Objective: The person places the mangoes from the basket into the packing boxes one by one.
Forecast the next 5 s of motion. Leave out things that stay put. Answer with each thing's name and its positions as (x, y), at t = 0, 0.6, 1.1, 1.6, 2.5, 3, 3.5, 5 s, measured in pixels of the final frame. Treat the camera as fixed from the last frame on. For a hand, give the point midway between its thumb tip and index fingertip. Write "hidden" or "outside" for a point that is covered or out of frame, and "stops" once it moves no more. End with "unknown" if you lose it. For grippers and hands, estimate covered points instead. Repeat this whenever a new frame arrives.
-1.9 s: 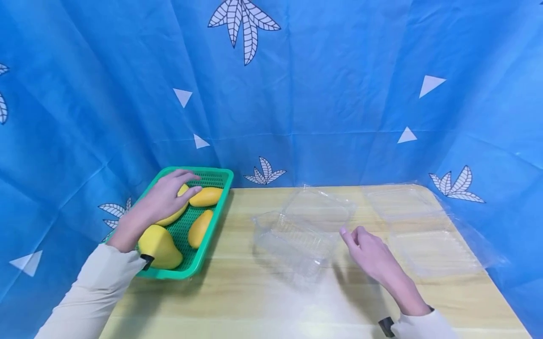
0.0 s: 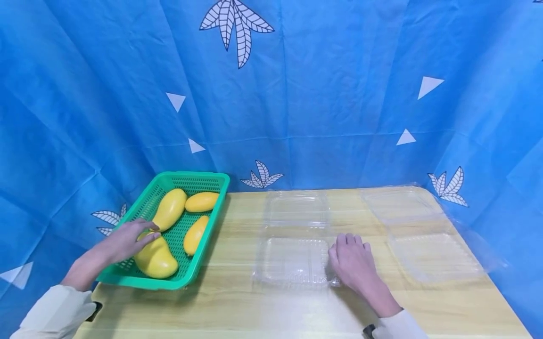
large yellow mango: (156, 257) (156, 257) (156, 257) (153, 259) (161, 257) (159, 256) (152, 243) (168, 198)
left hand: (154, 235) (154, 236) (150, 235) (153, 239) (164, 236) (165, 235) (159, 223) (175, 184)
right hand: (334, 250) (332, 242) stops

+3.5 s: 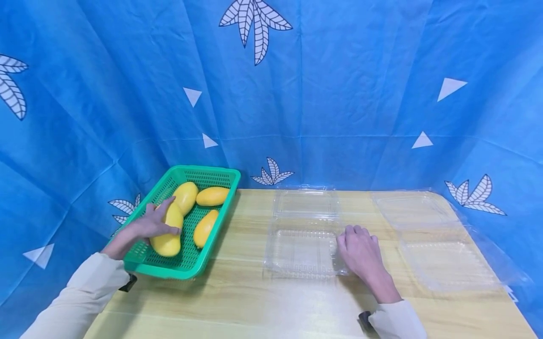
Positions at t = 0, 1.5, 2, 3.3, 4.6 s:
large yellow mango: (167, 233) (193, 187) (211, 187) (237, 186) (279, 209)
left hand: (171, 214) (189, 177) (207, 178) (231, 184) (275, 207)

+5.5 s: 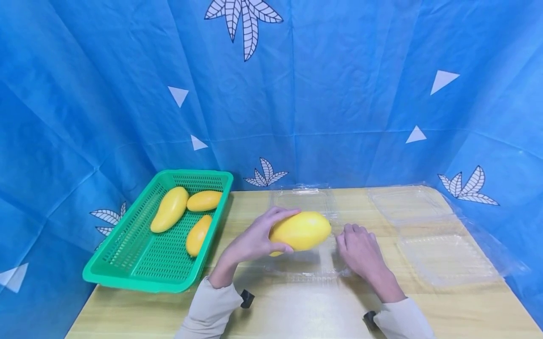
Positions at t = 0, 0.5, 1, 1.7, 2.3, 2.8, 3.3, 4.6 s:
large yellow mango: (300, 232) (307, 250) (307, 255) (307, 259) (304, 256) stops
left hand: (294, 233) (300, 248) (303, 253) (300, 255) (296, 253) (296, 254) (300, 252) (220, 194)

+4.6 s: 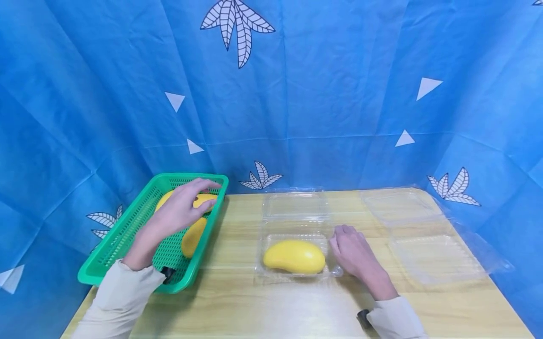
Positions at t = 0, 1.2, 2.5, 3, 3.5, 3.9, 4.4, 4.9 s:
small orange-yellow mango: (193, 237) (193, 237) (192, 238) (189, 233) (191, 217) (203, 207) (218, 201) (237, 198)
left hand: (215, 195) (195, 224) (196, 234) (192, 228) (192, 211) (205, 200) (223, 197) (245, 196)

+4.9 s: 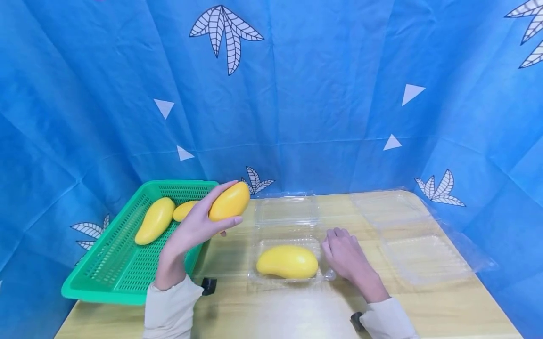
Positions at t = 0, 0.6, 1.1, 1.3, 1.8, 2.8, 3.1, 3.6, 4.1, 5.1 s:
small orange-yellow mango: (228, 203) (246, 203) (264, 206) (272, 207) (287, 222) (299, 237) stops
left hand: (236, 202) (247, 196) (262, 204) (270, 205) (283, 218) (295, 233) (297, 233) (296, 234) (289, 234) (280, 226)

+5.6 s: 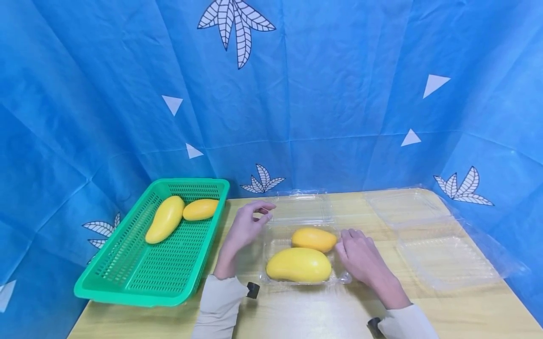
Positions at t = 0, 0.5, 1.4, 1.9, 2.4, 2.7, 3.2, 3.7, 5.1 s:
clear plastic clamshell box: (300, 239) (300, 239) (299, 239) (300, 237) (300, 230) (299, 228) stops
large yellow mango: (299, 265) (299, 265) (299, 265) (299, 265) (299, 263) (298, 258) (294, 243) (293, 235) (294, 234)
small orange-yellow mango: (314, 240) (314, 240) (314, 240) (314, 240) (313, 238) (311, 233) (309, 221) (308, 213) (308, 214)
left hand: (270, 212) (258, 213) (263, 212) (264, 209) (264, 202) (263, 200) (260, 199) (262, 208) (263, 217)
right hand: (338, 246) (338, 247) (337, 246) (337, 246) (337, 244) (334, 238) (331, 226) (327, 210) (335, 228)

